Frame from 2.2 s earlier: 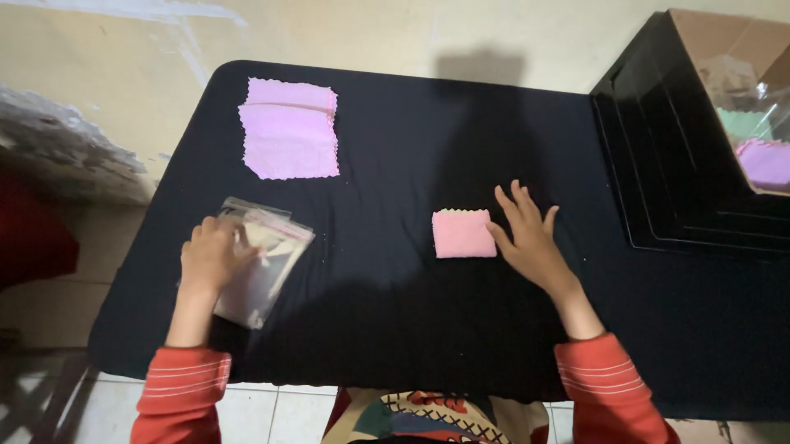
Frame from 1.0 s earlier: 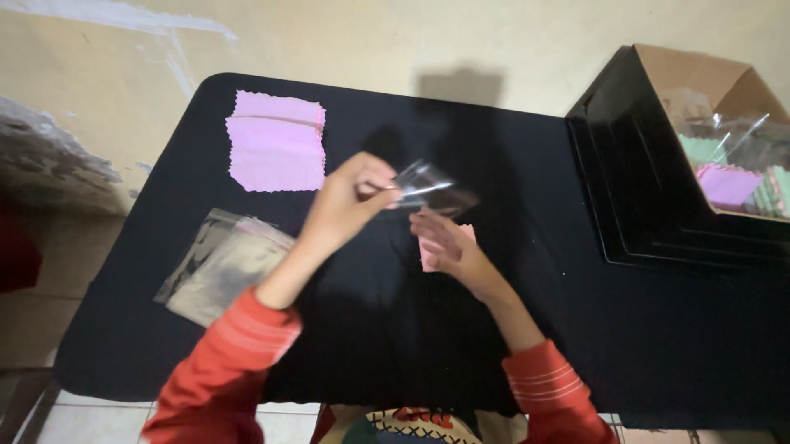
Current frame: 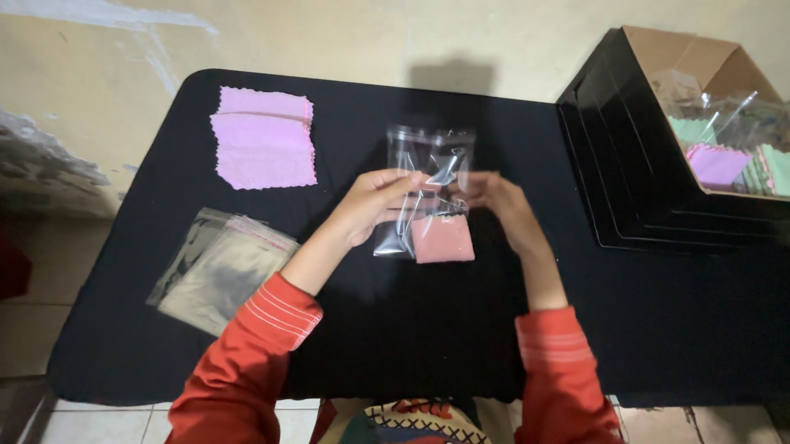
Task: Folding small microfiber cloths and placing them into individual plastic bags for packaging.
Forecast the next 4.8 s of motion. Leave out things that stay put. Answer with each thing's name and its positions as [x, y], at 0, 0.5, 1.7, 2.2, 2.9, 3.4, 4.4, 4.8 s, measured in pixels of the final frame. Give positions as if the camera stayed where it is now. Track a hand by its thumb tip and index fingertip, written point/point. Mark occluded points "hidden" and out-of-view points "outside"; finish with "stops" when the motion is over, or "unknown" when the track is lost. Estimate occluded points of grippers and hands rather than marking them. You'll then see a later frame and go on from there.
folded pink and green cloth: [442, 239] [442, 239] [493, 138] [493, 164] [491, 188] [487, 203] [458, 221] [454, 219]
clear plastic bag: [426, 194] [434, 204] [448, 211] [450, 212] [458, 225] [450, 236] [450, 242] [450, 235]
left hand: [423, 174]/[432, 178] [427, 176]/[440, 183] [453, 211]/[455, 206] [453, 209]/[458, 196] [456, 218]/[466, 201] [454, 219]/[459, 217] [441, 238]/[455, 233] [450, 237]/[458, 229]
right hand: [486, 177]/[462, 177] [433, 233]/[437, 216] [506, 154]/[524, 126] [500, 180]/[510, 134] [501, 200]/[489, 164] [500, 201]/[485, 173] [476, 207]/[459, 195] [472, 209]/[459, 203]

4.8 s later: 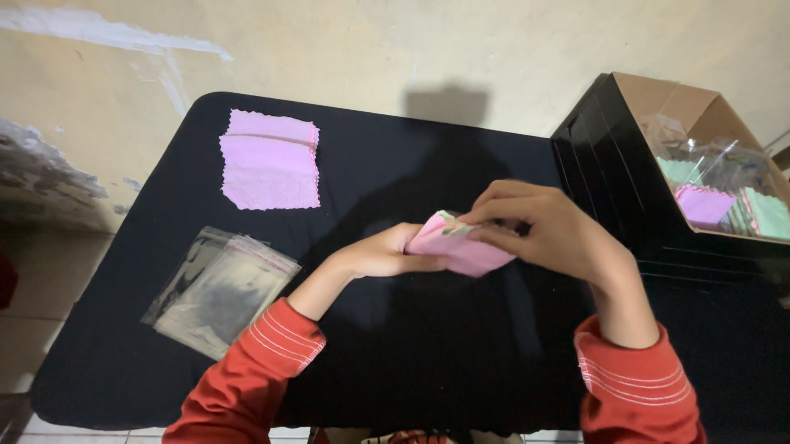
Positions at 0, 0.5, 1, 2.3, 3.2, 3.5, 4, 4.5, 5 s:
folded pink and green cloth: [460, 248] [458, 255] [442, 269] [446, 239] [448, 243] [449, 248] [437, 260] [428, 258] [428, 258]
clear plastic bag: [452, 261] [448, 264] [441, 258] [451, 220] [457, 226] [460, 228] [440, 241] [434, 242] [434, 242]
left hand: [451, 264]/[459, 256] [458, 265]/[468, 255] [459, 258]/[455, 259] [445, 225]/[436, 160] [429, 203]/[429, 191] [432, 206]/[427, 195] [421, 219]/[420, 215] [458, 275]/[437, 232] [450, 283]/[427, 239]
right hand: [475, 239]/[463, 232] [462, 243]/[461, 236] [442, 252]/[447, 248] [471, 208]/[472, 189] [483, 215]/[492, 198] [485, 217]/[493, 194] [468, 223]/[469, 219] [431, 273]/[424, 240] [422, 272]/[425, 242]

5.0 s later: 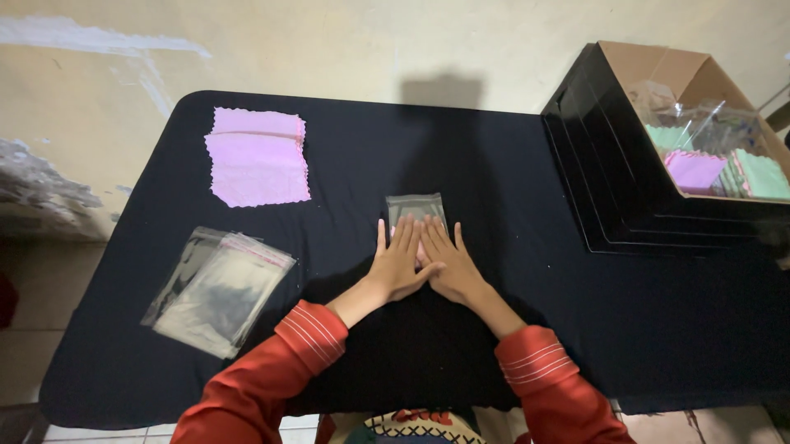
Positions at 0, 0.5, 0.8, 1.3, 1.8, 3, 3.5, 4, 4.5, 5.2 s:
folded pink and green cloth: [418, 242] [418, 242] [418, 242] [418, 242] [453, 215] [430, 243] [433, 245] [470, 218] [783, 127] [679, 163]
clear plastic bag: [416, 220] [416, 220] [416, 220] [416, 220] [452, 197] [430, 223] [432, 232] [464, 210] outside [684, 145]
left hand: [446, 268]/[420, 225] [423, 228]/[415, 207] [422, 228]/[408, 211] [391, 208]/[387, 218] [400, 213]/[397, 210] [443, 243]/[430, 214] [396, 226]/[383, 229] [417, 248]/[412, 230] [389, 280]/[390, 262] [391, 280]/[393, 263]
right hand: [417, 259]/[418, 229] [443, 231]/[426, 229] [449, 221]/[428, 224] [456, 231]/[461, 241] [466, 227]/[487, 202] [440, 244]/[435, 226] [475, 230]/[471, 228] [494, 219]/[500, 197] outside [679, 178]/[672, 179]

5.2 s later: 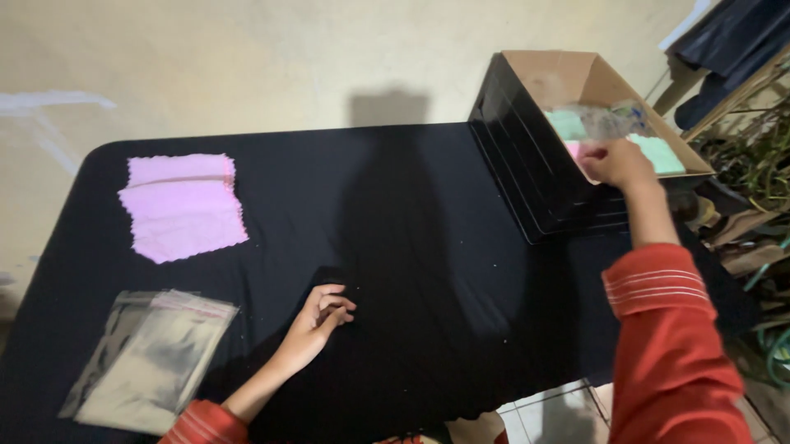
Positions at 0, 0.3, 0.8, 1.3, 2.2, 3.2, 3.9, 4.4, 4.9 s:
lilac and pink cloth: [184, 207] [184, 207] [184, 207] [186, 204] [197, 189] [350, 291] [370, 222] [377, 231] [386, 287]
left hand: [342, 310]/[343, 292] [329, 304]/[336, 295] [235, 251]/[227, 224] [228, 238]/[220, 229] [179, 177]/[175, 172] [338, 175]/[347, 174] [278, 168]/[281, 159] [303, 258]/[301, 258] [325, 327]/[318, 318]
right hand: [590, 167]/[585, 168] [610, 137]/[607, 140] [552, 160]/[552, 163] [443, 259]/[449, 259] [440, 255]/[447, 255] [407, 273]/[374, 256] [436, 212]/[435, 202] [456, 246]/[440, 237] [445, 333]/[436, 312]

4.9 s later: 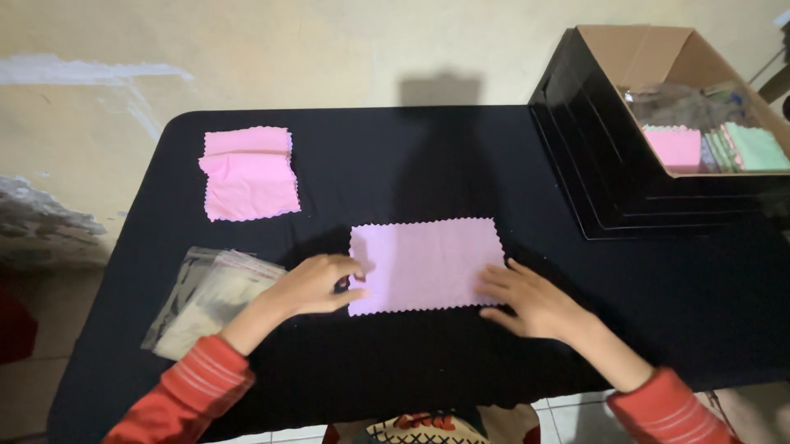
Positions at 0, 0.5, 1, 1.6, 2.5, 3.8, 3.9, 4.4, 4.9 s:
left hand: [366, 295]/[359, 286] [414, 255]/[403, 225] [388, 250]/[367, 223] [411, 281]/[400, 245] [427, 260]/[414, 224] [440, 257]/[419, 224] [440, 258]/[418, 223] [440, 256]/[419, 222] [432, 255]/[415, 223]
right hand: [483, 316]/[476, 294] [418, 259]/[420, 231] [477, 243]/[483, 217] [433, 277]/[433, 246] [437, 254]/[440, 224] [424, 258]/[419, 225] [424, 258]/[419, 224] [423, 258]/[419, 224] [426, 257]/[427, 225]

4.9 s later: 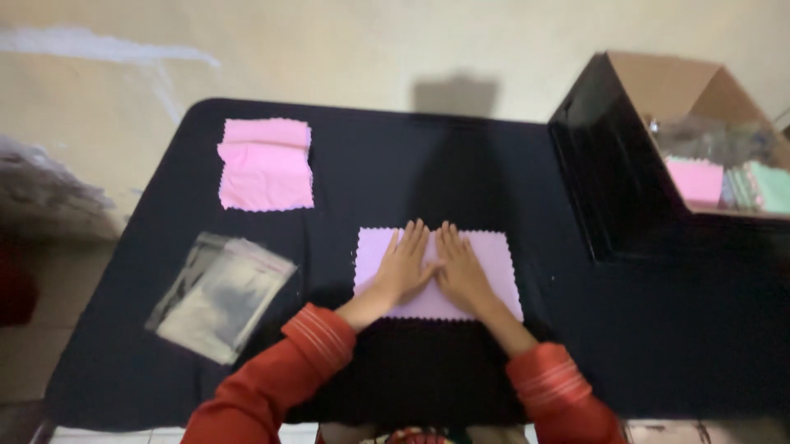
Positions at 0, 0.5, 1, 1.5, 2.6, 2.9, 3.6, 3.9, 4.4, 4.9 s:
lilac and pink cloth: [434, 274] [434, 274] [434, 274] [434, 274] [457, 273] stops
left hand: [441, 264]/[427, 230] [440, 264]/[420, 230] [408, 248]/[389, 220] [362, 228]/[359, 225] [449, 231]/[445, 211] [447, 226]/[455, 204] [447, 244]/[445, 233] [451, 250]/[444, 227] [441, 242]/[437, 214] [448, 287]/[425, 244]
right hand: [435, 265]/[438, 233] [441, 261]/[450, 231] [462, 255]/[472, 228] [435, 268]/[425, 254] [445, 300]/[445, 301] [454, 302]/[450, 299] [387, 305]/[393, 263] [385, 338]/[393, 277] [442, 315]/[437, 302] [513, 309]/[524, 312]

